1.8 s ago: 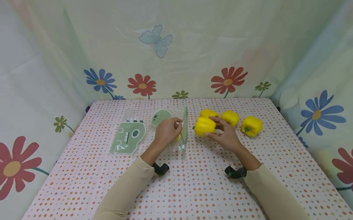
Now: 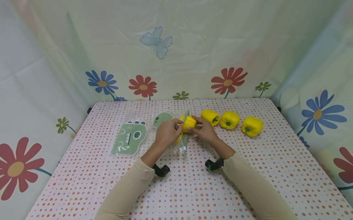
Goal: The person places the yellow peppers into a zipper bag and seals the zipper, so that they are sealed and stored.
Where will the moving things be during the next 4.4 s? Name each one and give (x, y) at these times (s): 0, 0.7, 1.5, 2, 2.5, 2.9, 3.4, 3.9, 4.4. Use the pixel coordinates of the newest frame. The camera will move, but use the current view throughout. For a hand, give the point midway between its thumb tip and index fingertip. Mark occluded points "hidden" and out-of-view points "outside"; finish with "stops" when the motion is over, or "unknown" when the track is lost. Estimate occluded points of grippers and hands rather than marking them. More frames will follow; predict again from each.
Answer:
yellow bell pepper: (188, 123) (187, 124) (183, 123) (183, 123) (181, 123) (180, 122) stops
right hand: (197, 121) (198, 123) (194, 123) (195, 124) (195, 126) (194, 125) (192, 125) stops

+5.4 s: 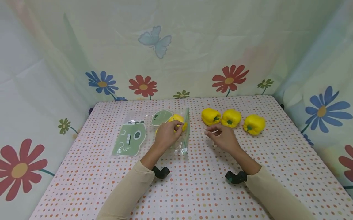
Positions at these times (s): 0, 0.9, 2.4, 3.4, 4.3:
yellow bell pepper: (254, 125) (254, 125) (252, 130) (250, 130) (248, 133)
right hand: (214, 131) (267, 117) (271, 121) (265, 123) (260, 129)

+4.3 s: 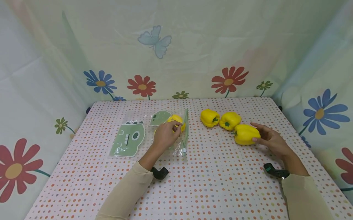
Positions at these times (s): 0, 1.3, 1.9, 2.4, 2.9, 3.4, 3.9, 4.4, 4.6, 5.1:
yellow bell pepper: (247, 134) (248, 129) (246, 129) (240, 130) (224, 131) (215, 135) (205, 133) (197, 134) (195, 135) (192, 134)
right hand: (259, 130) (262, 127) (258, 126) (251, 127) (237, 129) (229, 131) (217, 130) (209, 131) (208, 131) (204, 131)

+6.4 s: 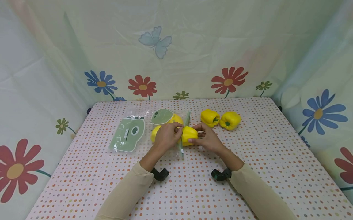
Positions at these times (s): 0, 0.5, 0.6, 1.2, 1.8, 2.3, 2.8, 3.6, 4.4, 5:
yellow bell pepper: (188, 136) (187, 136) (187, 136) (186, 136) (183, 136) (184, 135) (183, 136) (181, 136) stops

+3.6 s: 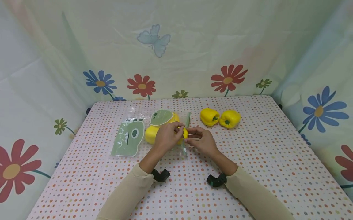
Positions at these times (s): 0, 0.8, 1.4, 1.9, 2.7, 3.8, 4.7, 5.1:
right hand: (193, 135) (193, 135) (193, 136) (191, 138) (191, 137) (214, 119) (218, 112) (217, 113)

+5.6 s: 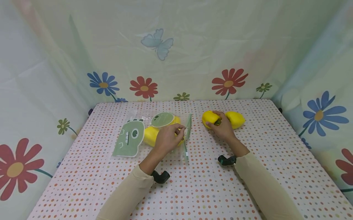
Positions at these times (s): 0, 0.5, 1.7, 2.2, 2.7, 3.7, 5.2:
yellow bell pepper: (211, 119) (208, 124) (204, 143) (204, 143) (204, 141) (204, 140) (196, 139)
right hand: (219, 117) (215, 122) (210, 141) (211, 142) (214, 139) (213, 138) (207, 137)

